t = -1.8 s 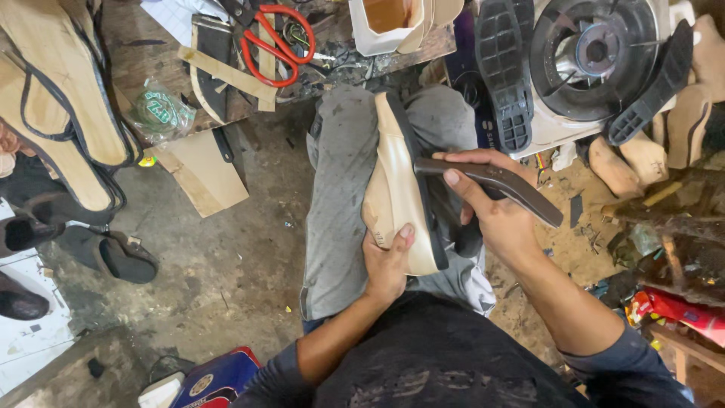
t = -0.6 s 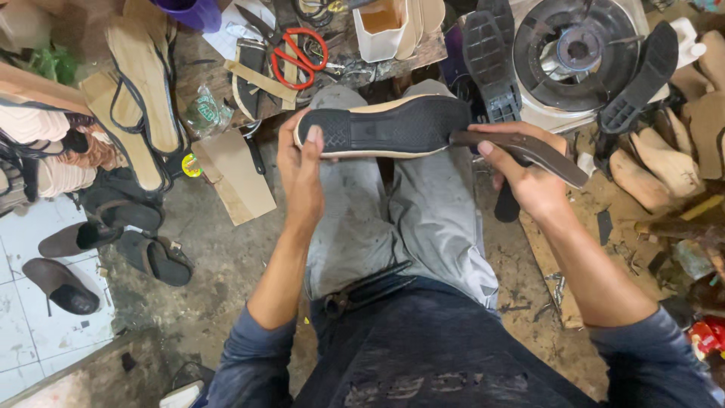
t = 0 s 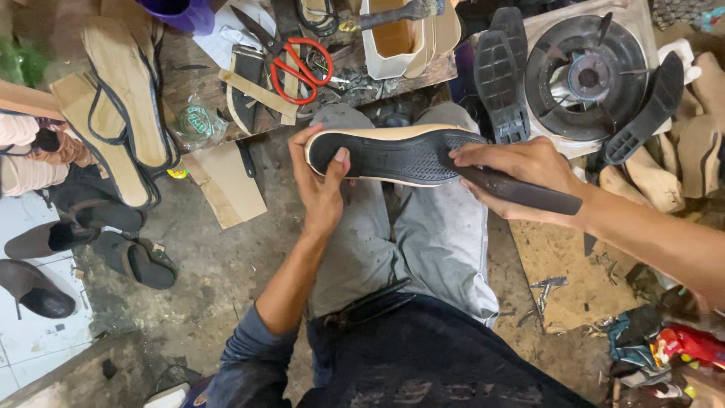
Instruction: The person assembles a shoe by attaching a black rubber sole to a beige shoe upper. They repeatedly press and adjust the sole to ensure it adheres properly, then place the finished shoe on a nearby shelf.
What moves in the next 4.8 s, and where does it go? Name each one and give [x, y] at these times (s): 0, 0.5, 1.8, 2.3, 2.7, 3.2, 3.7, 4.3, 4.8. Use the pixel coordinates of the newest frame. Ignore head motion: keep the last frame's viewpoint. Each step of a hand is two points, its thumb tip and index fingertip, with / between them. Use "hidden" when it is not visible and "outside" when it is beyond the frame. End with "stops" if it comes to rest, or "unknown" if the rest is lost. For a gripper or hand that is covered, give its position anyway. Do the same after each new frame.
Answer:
beige shoe with black sole: [394, 155] [374, 164] [373, 171] [389, 174] [389, 171] [387, 169] [398, 165] stops
cobbler's hammer with black handle: [515, 189] [473, 181] [479, 210] [516, 229] [571, 229] [512, 190] [520, 260] [465, 243] [438, 240]
left hand: [341, 154]/[318, 131] [332, 164]/[307, 140] [320, 177]/[300, 156] [328, 180]/[309, 156] [328, 176]/[310, 154] [331, 174]/[312, 150] [342, 169]/[319, 143] [341, 165]/[328, 140] [305, 153]/[328, 137]
right hand: [469, 183]/[461, 164] [420, 188]/[409, 166] [467, 276]/[464, 211] [493, 263]/[488, 247] [533, 259]/[516, 245] [519, 218]/[502, 222] [489, 264]/[479, 254] [422, 244]/[429, 236] [402, 265]/[402, 238]

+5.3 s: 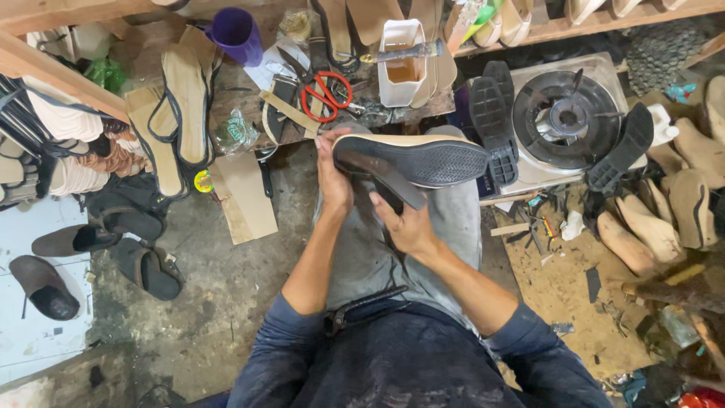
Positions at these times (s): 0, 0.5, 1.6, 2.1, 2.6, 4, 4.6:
beige shoe with black sole: [411, 160] [408, 167] [407, 233] stops
cobbler's hammer with black handle: [385, 184] [412, 232] [468, 296] stops
white plastic glue container: [402, 65] [402, 65] [399, 58] [388, 53] [258, 107] [219, 78] [219, 78]
glue brush: [403, 53] [403, 53] [408, 44] [475, 32] [440, 73] [432, 81] [490, 88]
left hand: [315, 141]/[345, 131] [364, 164]/[346, 141] [402, 109]/[396, 71] [376, 99]/[373, 91] [263, 143]/[253, 139] [295, 130]/[286, 113] [434, 85]/[423, 54]
right hand: [377, 202]/[380, 188] [411, 250]/[421, 238] [418, 59]/[420, 37] [457, 48]/[455, 36] [425, 103]/[419, 96] [415, 110]/[421, 101] [459, 106]/[458, 99]

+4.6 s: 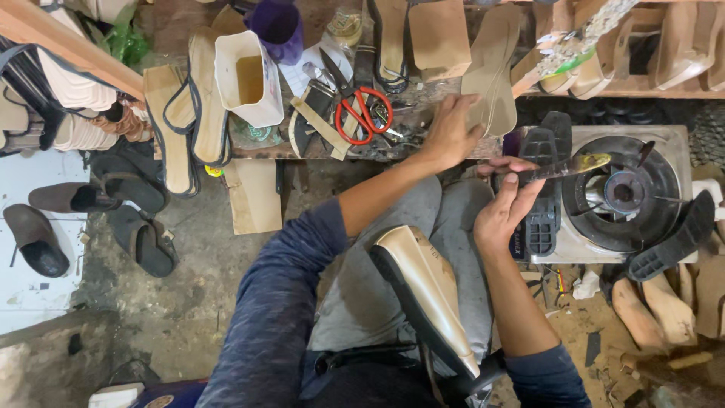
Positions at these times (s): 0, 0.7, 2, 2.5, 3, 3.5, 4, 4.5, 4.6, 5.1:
glue brush: [555, 169] [567, 170] [432, 137] [445, 101] [391, 79] [299, 44] [292, 42] [323, 55] [363, 79] [432, 121]
stack of beige insoles: [492, 70] [462, 98] [382, 136] [381, 125] [337, 108] [235, 82] [226, 94] [240, 85] stops
left hand: [484, 130]/[479, 93] [429, 132]/[428, 97] [296, 172]/[374, 163] [344, 158]/[355, 139] [317, 148]/[324, 132] [234, 105]/[221, 87] [189, 111]/[188, 102] [212, 102]/[182, 82] [260, 146]/[244, 117] [402, 275]/[398, 225]
right hand: [512, 174]/[512, 166] [517, 171]/[528, 166] [404, 137]/[409, 115] [422, 124]/[421, 107] [363, 123]/[368, 107] [274, 67]/[280, 56] [272, 64]/[287, 61] [333, 74]/[321, 79] [375, 93]/[364, 95] [463, 159]/[469, 131]

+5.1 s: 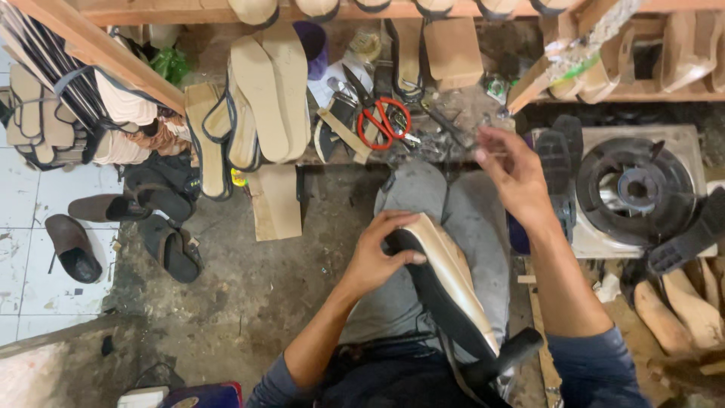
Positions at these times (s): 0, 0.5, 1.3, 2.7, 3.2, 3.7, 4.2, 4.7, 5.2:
beige shoe with black sole: [445, 283] [438, 260] [460, 208] [508, 176] [480, 212] [449, 188] [455, 192] [446, 262] [435, 255]
cobbler's hammer with black handle: [498, 360] [498, 360] [498, 360] [498, 360] [498, 360] [498, 360] [498, 360] [498, 360] [497, 386]
left hand: [424, 264]/[419, 217] [471, 257]/[464, 198] [491, 278]/[511, 245] [405, 154]/[431, 118] [501, 274]/[502, 228] [349, 192]/[373, 155] [342, 180]/[374, 156] [448, 269]/[454, 241] [441, 268]/[440, 233]
right hand: [478, 157]/[483, 131] [448, 289]/[469, 240] [466, 266]/[511, 211] [552, 254]/[677, 212] [488, 264]/[595, 226] [496, 249]/[556, 209] [508, 271]/[594, 215] [512, 306]/[542, 214] outside/[471, 391]

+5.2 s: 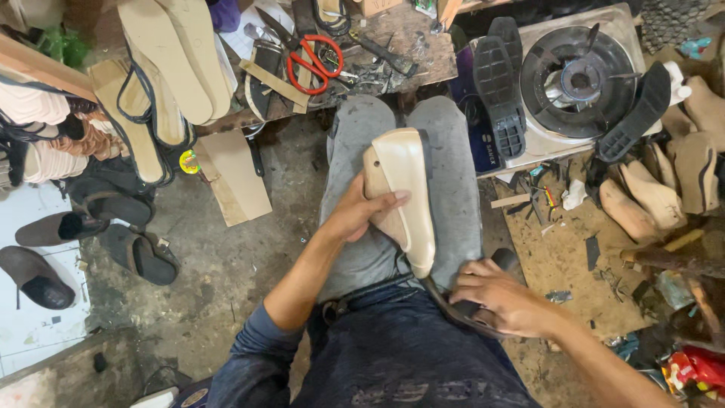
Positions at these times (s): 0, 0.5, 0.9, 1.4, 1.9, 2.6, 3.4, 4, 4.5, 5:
beige shoe with black sole: [403, 195] [403, 202] [399, 197] [396, 198] [397, 193] [399, 147] [366, 143] [365, 128] [405, 124] [411, 128]
cobbler's hammer with black handle: [476, 295] [487, 216] [482, 186] [478, 187] [479, 121] [490, 183] [443, 170] [448, 148] [419, 141] [404, 150]
left hand: [399, 195]/[395, 163] [411, 153]/[420, 133] [409, 150]/[415, 132] [404, 151]/[412, 129] [405, 150]/[413, 133] [400, 126]/[411, 116] [380, 155]/[365, 106] [334, 165]/[314, 107] [340, 122]/[349, 107] [327, 118]/[348, 107]
right hand: [478, 323]/[452, 305] [478, 199]/[466, 186] [453, 188]/[449, 177] [473, 177]/[460, 169] [458, 132]/[447, 129] [511, 165]/[481, 146] [455, 155]/[452, 161] [425, 174]/[430, 146] [405, 161]/[410, 161] [395, 175]/[398, 163]

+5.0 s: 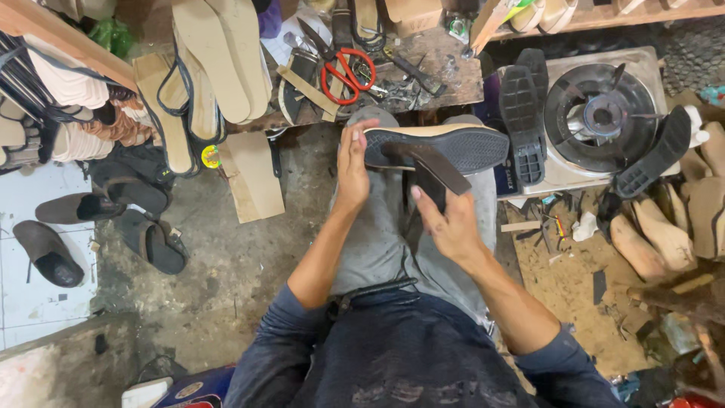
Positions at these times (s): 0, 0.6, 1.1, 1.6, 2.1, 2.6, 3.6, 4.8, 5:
beige shoe with black sole: [435, 148] [427, 152] [425, 144] [422, 142] [424, 143] [419, 155] [425, 155] [398, 132] [396, 129]
cobbler's hammer with black handle: [431, 170] [503, 174] [561, 215] [570, 184] [544, 176] [462, 313] stops
left hand: [355, 131]/[375, 123] [381, 140]/[374, 123] [377, 137]/[370, 121] [373, 135]/[366, 118] [377, 139]/[368, 119] [376, 190]/[370, 152] [383, 135]/[384, 139] [390, 123]/[384, 95] [389, 117]/[383, 88]
right hand: [417, 192]/[420, 181] [460, 190]/[463, 177] [489, 197]/[486, 196] [509, 183]/[502, 191] [510, 190]/[507, 189] [491, 243]/[500, 241] [479, 110]/[483, 128] [398, 130]/[409, 86] [395, 125]/[408, 79]

